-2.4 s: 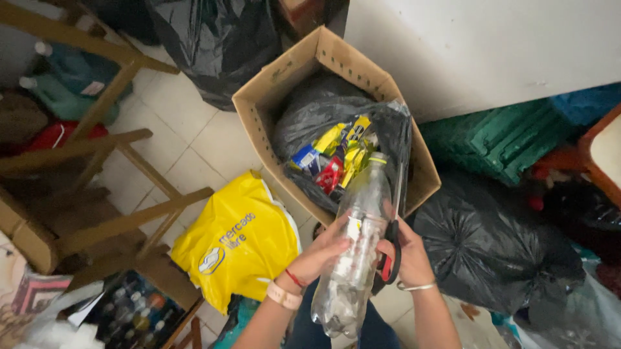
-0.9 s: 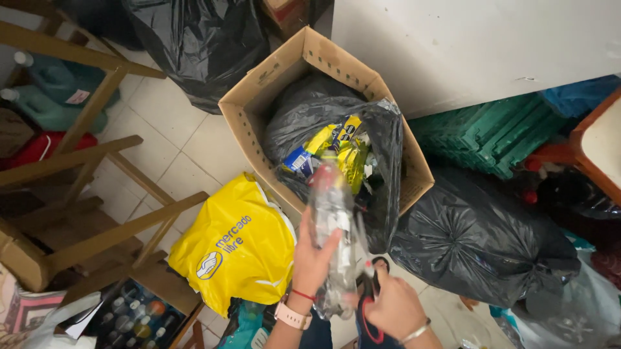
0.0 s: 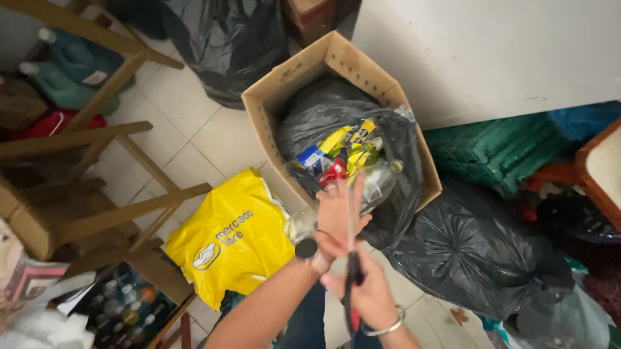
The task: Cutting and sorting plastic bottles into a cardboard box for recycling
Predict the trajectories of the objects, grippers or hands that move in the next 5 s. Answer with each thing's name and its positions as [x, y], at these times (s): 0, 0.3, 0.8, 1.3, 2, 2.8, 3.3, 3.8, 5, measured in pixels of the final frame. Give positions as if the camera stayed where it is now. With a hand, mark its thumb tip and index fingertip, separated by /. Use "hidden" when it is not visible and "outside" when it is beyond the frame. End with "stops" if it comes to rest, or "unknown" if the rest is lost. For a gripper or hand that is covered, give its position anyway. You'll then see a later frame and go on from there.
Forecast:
clear plastic bottle with yellow neck ring: [344, 202] [352, 197] [348, 193] [346, 192] [329, 212] [331, 228] [321, 238] [345, 245] [342, 247]
scissors with red and black handles: [352, 254] [417, 211] [400, 219] [409, 201] [393, 205] [381, 246] [416, 242] [404, 260] [396, 254]
left hand: [369, 217]/[360, 171] [373, 219]/[366, 168] [374, 214]/[358, 165] [371, 212]/[353, 161] [333, 188]/[321, 176] [336, 215]/[314, 191] [322, 229]/[309, 207] [340, 233]/[342, 208] [318, 223]/[351, 218]
right hand: [323, 279]/[327, 247] [385, 208]/[402, 200] [385, 201]/[391, 199] [381, 197]/[396, 195] [365, 219]/[380, 215] [353, 266]/[373, 249] [386, 247]/[394, 242] [376, 275]/[394, 264] [368, 261]/[374, 251]

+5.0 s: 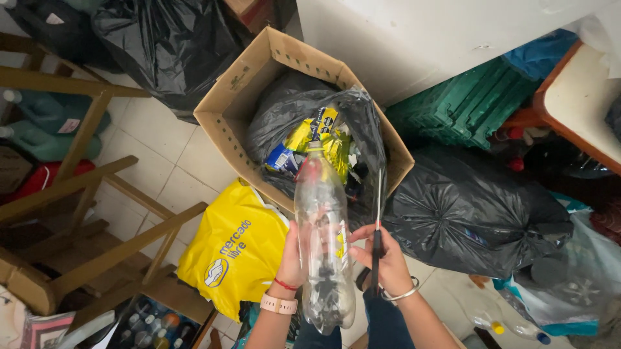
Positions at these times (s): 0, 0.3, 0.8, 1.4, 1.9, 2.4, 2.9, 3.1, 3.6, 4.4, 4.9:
clear plastic bottle with yellow neck ring: [323, 240] [323, 232] [309, 230] [308, 255] [303, 248] [330, 235] [314, 239] [314, 237] [326, 253] [319, 254] [338, 219]
scissors with red and black handles: [377, 237] [379, 236] [368, 231] [382, 180] [383, 173] [370, 216] [379, 258] [378, 291] [376, 256] [370, 231] [377, 255]
left hand: [294, 222]/[328, 209] [306, 231]/[312, 202] [296, 237]/[296, 208] [281, 231]/[314, 222] [274, 228]/[308, 222] [318, 232]/[301, 207] [293, 220]/[305, 172] [291, 223]/[296, 187] [306, 242]/[308, 208] [307, 242]/[299, 208] [329, 204]/[303, 192]
right hand: [351, 249]/[356, 238] [352, 247]/[362, 236] [344, 243]/[353, 233] [356, 190]/[369, 189] [352, 185]/[370, 185] [348, 226]/[353, 198] [355, 297]/[377, 264] [358, 325]/[382, 281] [348, 281]/[364, 264] [340, 244]/[343, 238] [351, 283]/[375, 223]

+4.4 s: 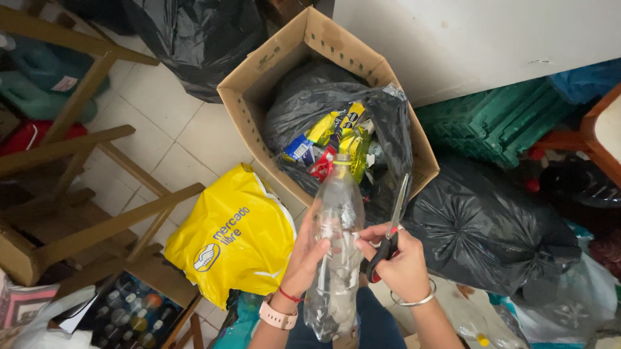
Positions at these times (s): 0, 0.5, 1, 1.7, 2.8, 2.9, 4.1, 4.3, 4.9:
clear plastic bottle with yellow neck ring: [336, 252] [355, 218] [340, 205] [344, 242] [313, 220] [314, 219] [332, 207] [366, 165] hidden
scissors with red and black handles: [391, 235] [391, 259] [408, 251] [429, 238] [298, 264] [296, 264] [344, 253] [421, 188] [342, 135]
left hand: [327, 239]/[318, 202] [350, 202]/[319, 186] [316, 192]/[298, 189] [282, 213]/[294, 218] [317, 179]/[309, 190] [320, 179]/[312, 189] [344, 167]/[327, 180] [313, 124]/[304, 112] [296, 135]/[297, 121]
right hand: [358, 244]/[362, 238] [362, 285]/[391, 226] [393, 259]/[388, 225] [403, 245]/[400, 231] [312, 285]/[300, 245] [312, 285]/[301, 247] [337, 265]/[331, 246] [387, 196]/[402, 180] [330, 151]/[343, 132]

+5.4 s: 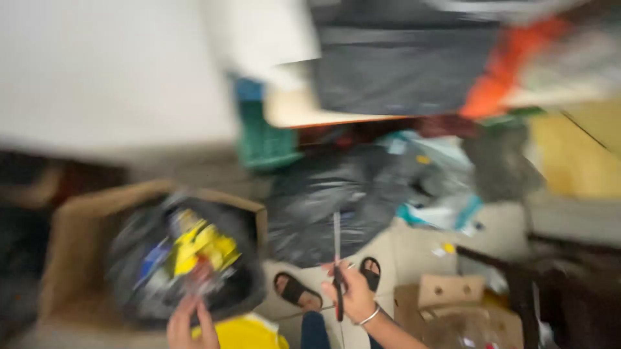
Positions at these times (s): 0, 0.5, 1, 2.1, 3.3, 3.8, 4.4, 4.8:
scissors with red and black handles: [338, 269] [423, 282] [461, 255] [472, 206] [461, 214] [449, 201] [434, 205] [450, 213]
large clear plastic bottle with black cap: hidden [473, 181] [453, 183] [514, 164] [514, 164] [514, 164] [514, 164] [502, 172]
teal and purple plastic sack of bottles: [434, 184] [434, 184] [434, 184] [438, 180] [422, 188] [410, 183] [401, 175] [422, 182]
open black bag of colorful labels: [186, 260] [165, 254] stops
left hand: [200, 300]/[200, 295] [418, 230]/[418, 224] [431, 202]/[432, 174] [425, 235]/[428, 232] [394, 211]/[391, 207] [385, 211]/[379, 200] [389, 214]/[383, 199] [436, 204]/[451, 177]
right hand: [325, 284]/[327, 270] [419, 300]/[423, 289] [453, 258]/[451, 256] [452, 213]/[461, 217] [445, 222]/[453, 224] [435, 210]/[447, 208] [422, 216]/[436, 213] [435, 219]/[441, 219]

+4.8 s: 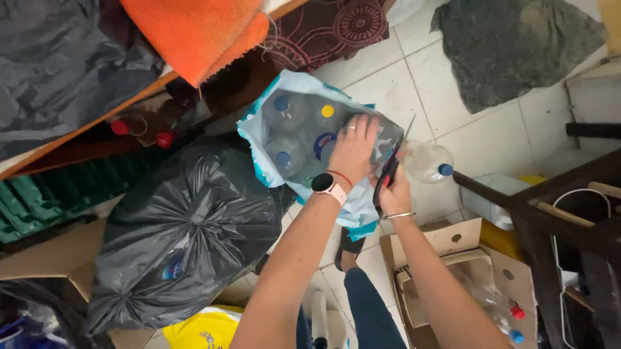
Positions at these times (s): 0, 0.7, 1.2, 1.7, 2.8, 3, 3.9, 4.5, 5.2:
scissors with red and black handles: [394, 162] [373, 152] [376, 145] [382, 171] outside outside outside outside outside
large clear plastic bottle with black cap: [367, 141] [339, 153] [315, 168] [320, 206] outside hidden hidden hidden hidden
teal and purple plastic sack of bottles: [315, 147] [299, 145] [305, 135] [306, 134] [245, 209] stops
left hand: [368, 157]/[376, 115] [346, 172]/[326, 133] [323, 151]/[296, 171] [348, 204]/[310, 202] outside outside outside outside outside
right hand: [371, 178]/[384, 173] [360, 165]/[371, 164] [360, 153]/[366, 156] [368, 171]/[369, 175] outside outside outside outside outside

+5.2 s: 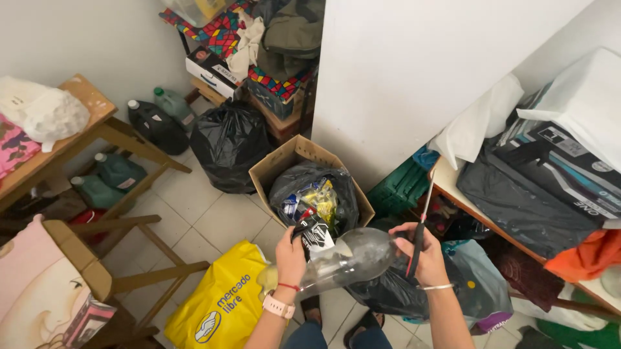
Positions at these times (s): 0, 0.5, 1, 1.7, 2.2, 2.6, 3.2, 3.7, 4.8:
scissors with red and black handles: [421, 226] [469, 225] [520, 190] [554, 170] [531, 191] [522, 219] [524, 232] [501, 228] [516, 246]
large clear plastic bottle with black cap: [338, 261] [354, 230] [382, 185] [399, 196] [412, 223] [421, 232] [410, 236] [386, 238] [396, 218]
black printed bottle label: [313, 236] [365, 243] [388, 208] [403, 224] [401, 234] [403, 238] [395, 248] [385, 253] [363, 236]
left hand: [297, 237]/[300, 228] [349, 280]/[360, 276] [375, 257]/[348, 261] [392, 285]/[379, 293] [377, 238]/[366, 193] [423, 267]/[401, 214] [406, 255]/[407, 241] [364, 236]/[375, 238] [346, 239]/[343, 231]
right hand: [398, 238]/[398, 231] [449, 222]/[450, 215] [504, 174]/[502, 175] [524, 159]/[521, 161] [491, 199]/[498, 192] [498, 225]/[481, 203] [502, 246]/[499, 226] [474, 225]/[467, 215] [482, 235]/[482, 220]

